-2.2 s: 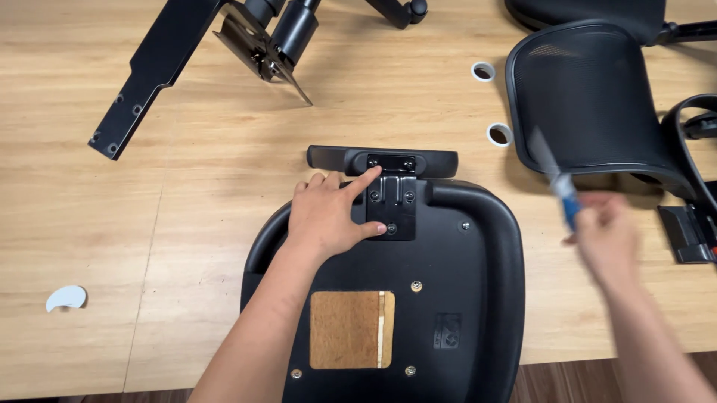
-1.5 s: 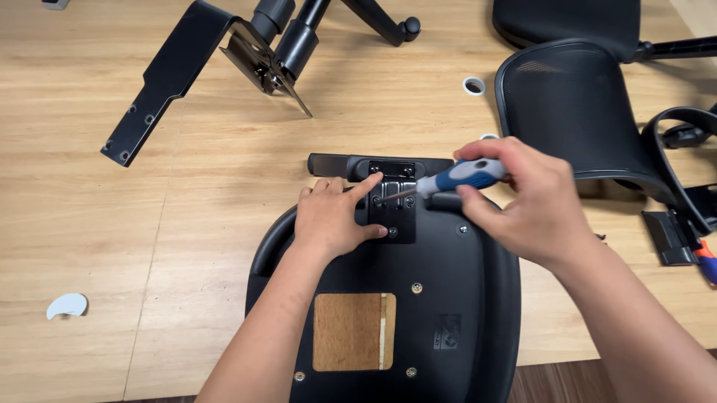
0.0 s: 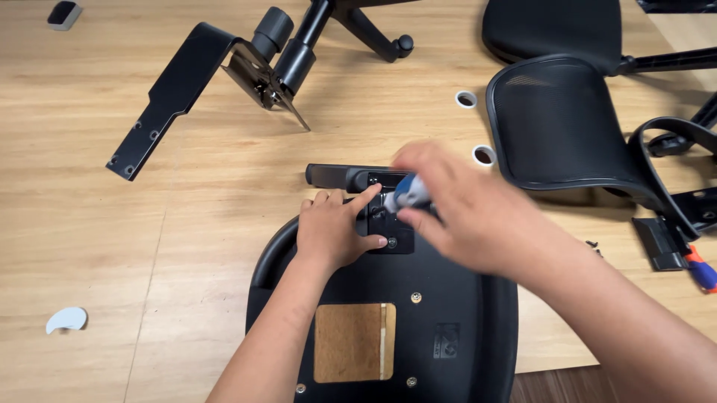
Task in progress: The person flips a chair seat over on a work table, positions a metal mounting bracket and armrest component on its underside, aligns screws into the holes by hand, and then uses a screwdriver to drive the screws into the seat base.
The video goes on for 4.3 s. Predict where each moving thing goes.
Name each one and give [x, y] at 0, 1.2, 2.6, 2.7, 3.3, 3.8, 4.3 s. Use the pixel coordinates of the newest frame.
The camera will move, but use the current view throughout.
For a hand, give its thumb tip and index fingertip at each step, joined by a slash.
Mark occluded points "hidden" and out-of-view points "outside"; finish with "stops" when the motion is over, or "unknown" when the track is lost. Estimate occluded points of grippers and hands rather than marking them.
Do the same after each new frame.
blue and grey screwdriver: [403, 195] [459, 198] [452, 207] [454, 200] [440, 232] [414, 250] [422, 243]
right hand: [399, 215]/[409, 170] [455, 214]/[466, 179] [458, 225]/[451, 188] [450, 213]/[452, 164] [440, 244]/[443, 217] [452, 284]/[420, 270] [412, 265]/[430, 222]

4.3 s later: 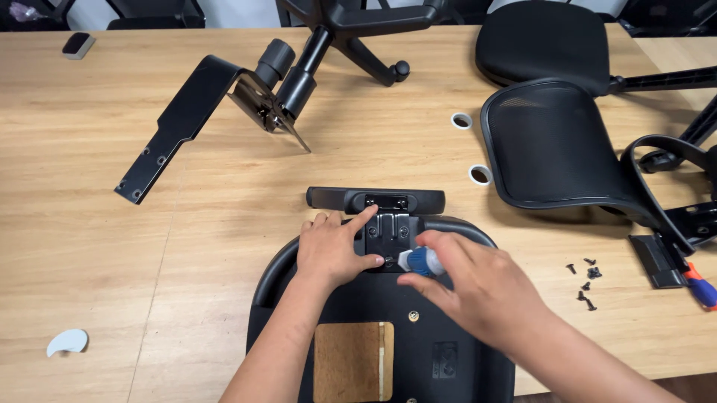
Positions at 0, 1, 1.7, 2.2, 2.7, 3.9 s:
blue and grey screwdriver: [417, 261] [511, 238] [529, 331] [549, 269] [549, 206] [461, 264]
black chair seat with armrests: [381, 334] [381, 334] [381, 338] [400, 287] [410, 224] [408, 217]
left hand: [380, 265]/[373, 207] [374, 267]/[356, 200] [270, 303]/[269, 301] [287, 234]/[285, 245] [298, 137]/[285, 161] [417, 321]/[395, 272]
right hand: [407, 283]/[424, 241] [493, 244]/[511, 215] [492, 289]/[493, 282] [509, 212]/[509, 220] [505, 135]/[511, 156] [439, 294]/[457, 242]

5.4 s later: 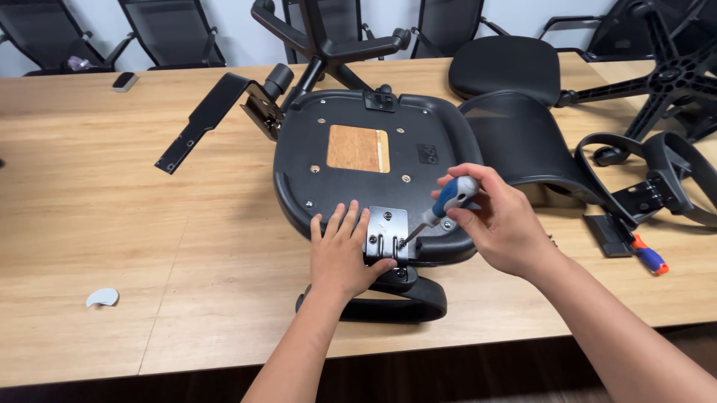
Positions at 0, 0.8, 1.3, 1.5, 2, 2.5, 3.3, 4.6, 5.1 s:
blue and grey screwdriver: [441, 208] [439, 207] [436, 208] [437, 206] [438, 205] [429, 177] [424, 179] [409, 182] [418, 178]
left hand: [395, 266]/[363, 208] [394, 267]/[364, 209] [396, 267]/[364, 210] [397, 268]/[365, 210] [396, 267]/[365, 209] [397, 266]/[376, 212] [399, 268]/[381, 216] stops
right hand: [452, 212]/[451, 176] [438, 207]/[446, 181] [438, 215]/[437, 185] [431, 204]/[445, 178] [431, 205]/[451, 174] [431, 177]/[442, 144] [427, 182]/[434, 151] [412, 186]/[409, 155] [414, 175]/[434, 148]

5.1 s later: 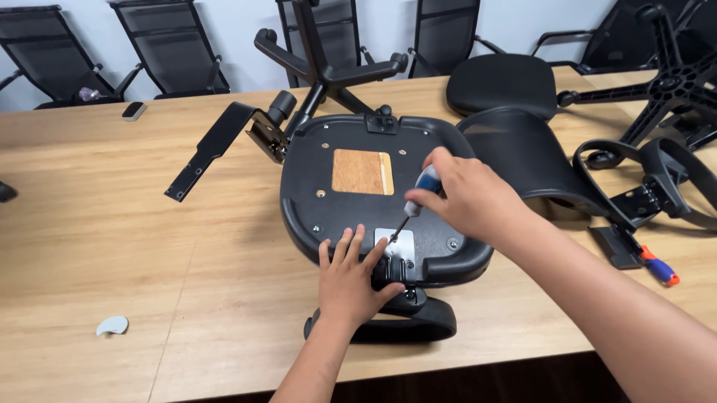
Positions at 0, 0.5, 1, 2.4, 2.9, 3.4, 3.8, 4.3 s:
blue and grey screwdriver: [417, 201] [413, 203] [425, 199] [403, 229] [401, 226] [393, 226] [403, 231] [403, 228]
left hand: [402, 290]/[383, 239] [401, 291]/[382, 238] [402, 293]/[382, 238] [402, 296]/[380, 243] [396, 282]/[383, 246] [384, 262]/[382, 249] [387, 269]/[384, 249] [381, 265]/[380, 248]
right hand: [413, 199]/[431, 171] [409, 208]/[420, 176] [416, 189]/[436, 165] [403, 234]/[403, 207] [389, 235]/[413, 195] [390, 235]/[391, 209] [400, 228]/[421, 203] [403, 235]/[399, 206]

